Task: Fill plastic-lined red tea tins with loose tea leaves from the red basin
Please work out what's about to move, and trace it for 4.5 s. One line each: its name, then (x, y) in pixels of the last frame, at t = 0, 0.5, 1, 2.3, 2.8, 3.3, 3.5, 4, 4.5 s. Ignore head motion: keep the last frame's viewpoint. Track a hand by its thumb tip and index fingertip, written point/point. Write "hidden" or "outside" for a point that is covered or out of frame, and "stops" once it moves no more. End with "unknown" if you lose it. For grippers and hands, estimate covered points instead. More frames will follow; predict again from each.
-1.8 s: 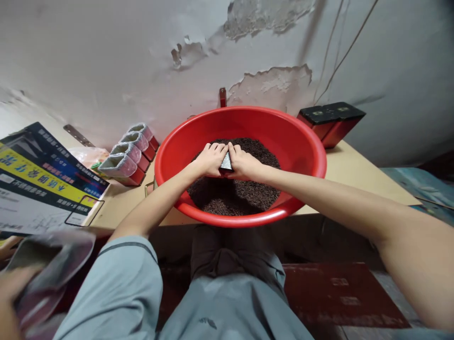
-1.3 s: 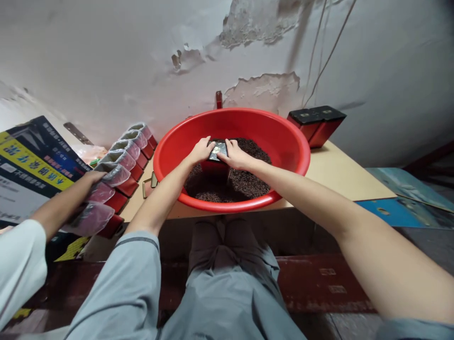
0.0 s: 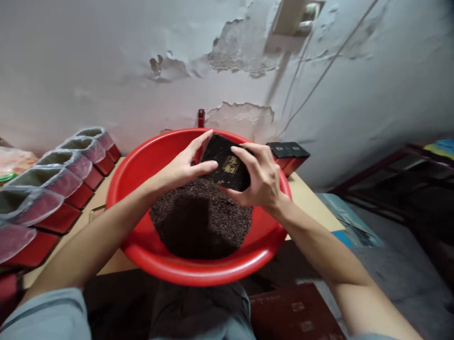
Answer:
red tea tin with black lid: (226, 165) (317, 164) (295, 170) stops
plastic-lined red tea tin: hidden hidden hidden outside (30, 246) outside (162, 140) (204, 179) (202, 184)
left hand: (216, 162)/(213, 133) (248, 253)/(268, 234) (256, 248)/(271, 231) (178, 208)/(192, 184) (32, 244)/(30, 252) (8, 237)/(30, 223) (155, 163)/(160, 163) (197, 199)/(207, 164) (192, 201)/(197, 158)
right hand: (224, 183)/(232, 140) (312, 162)/(332, 152) (285, 157)/(303, 152) (179, 171)/(183, 159) (79, 209)/(58, 213) (55, 194)/(57, 199) (181, 162)/(180, 162) (218, 192)/(208, 160) (214, 197)/(205, 168)

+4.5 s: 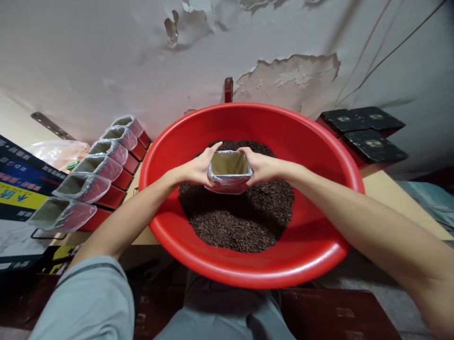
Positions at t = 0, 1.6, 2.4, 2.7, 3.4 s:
plastic-lined red tea tin: (229, 170) (226, 183) (226, 183) (226, 183) (230, 171)
right hand: (243, 186)/(232, 152) (230, 113)/(225, 117) (231, 128)/(232, 129) (240, 131)/(235, 138) (237, 193)/(230, 151)

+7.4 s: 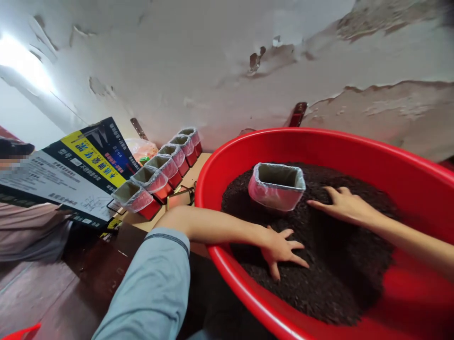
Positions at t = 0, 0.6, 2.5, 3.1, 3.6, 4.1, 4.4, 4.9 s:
left hand: (276, 278)/(306, 263) (289, 297)/(312, 273) (291, 254)/(308, 250) (310, 197)/(305, 190) (295, 312)/(316, 276) unknown
right hand: (306, 193)/(320, 186) (316, 185)/(314, 171) (306, 189)/(312, 168) (326, 205)/(315, 190) (301, 160)/(308, 146) (309, 227)/(305, 205) (314, 186)/(308, 169) (283, 168)/(277, 152)

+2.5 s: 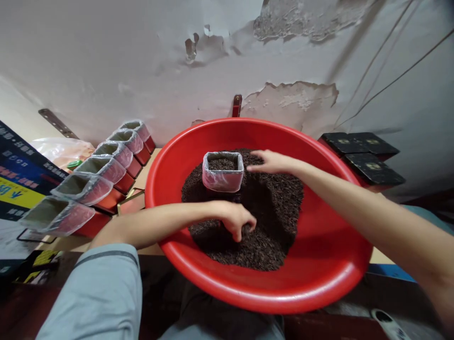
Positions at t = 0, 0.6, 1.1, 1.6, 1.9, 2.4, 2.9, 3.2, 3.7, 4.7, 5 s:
left hand: (238, 231)/(250, 223) (246, 180)/(244, 175) (245, 275)/(259, 241) unknown
right hand: (246, 173)/(249, 155) (260, 184)/(253, 173) (239, 150)/(244, 137) (252, 204)/(249, 187) (250, 170)/(246, 157) (225, 158)/(220, 145) (228, 180)/(232, 145) (227, 180)/(232, 146) (224, 183)/(229, 147) (224, 183)/(226, 154) (224, 183)/(225, 154)

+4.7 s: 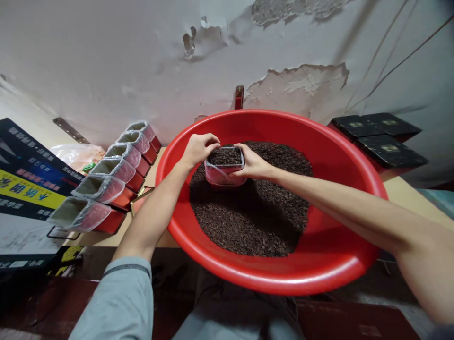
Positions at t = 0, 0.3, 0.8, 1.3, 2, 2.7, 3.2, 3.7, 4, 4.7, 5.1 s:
left hand: (218, 145)/(220, 144) (219, 144)/(222, 145) (230, 160)/(232, 149) (235, 170)/(235, 150) (203, 130)/(205, 125) (210, 129)/(211, 123) (235, 176)/(235, 146) (220, 175)/(224, 151) (218, 173)/(224, 156) (219, 174)/(222, 152) (207, 145)/(205, 153)
right hand: (230, 174)/(231, 146) (230, 175)/(229, 146) (239, 177)/(236, 140) (241, 172)/(249, 159) (219, 159)/(217, 141) (246, 167)/(252, 168) (234, 119)/(237, 127) (225, 162)/(226, 145) (229, 172)/(232, 135) (227, 176)/(229, 138) (255, 148)/(256, 138)

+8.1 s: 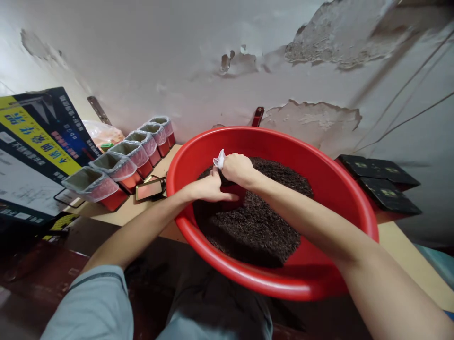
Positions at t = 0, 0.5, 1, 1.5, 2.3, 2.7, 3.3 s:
plastic-lined red tea tin: (231, 188) (234, 188) (249, 196) (244, 212) (251, 195) (248, 204) (245, 203)
left hand: (232, 197)/(229, 169) (233, 196)/(247, 175) (236, 204)/(242, 169) unknown
right hand: (219, 163)/(224, 164) (236, 170)/(227, 156) (239, 162)/(229, 149) (233, 192)/(219, 181) (249, 183)/(246, 169) (245, 197)/(235, 177) (240, 188)/(227, 174)

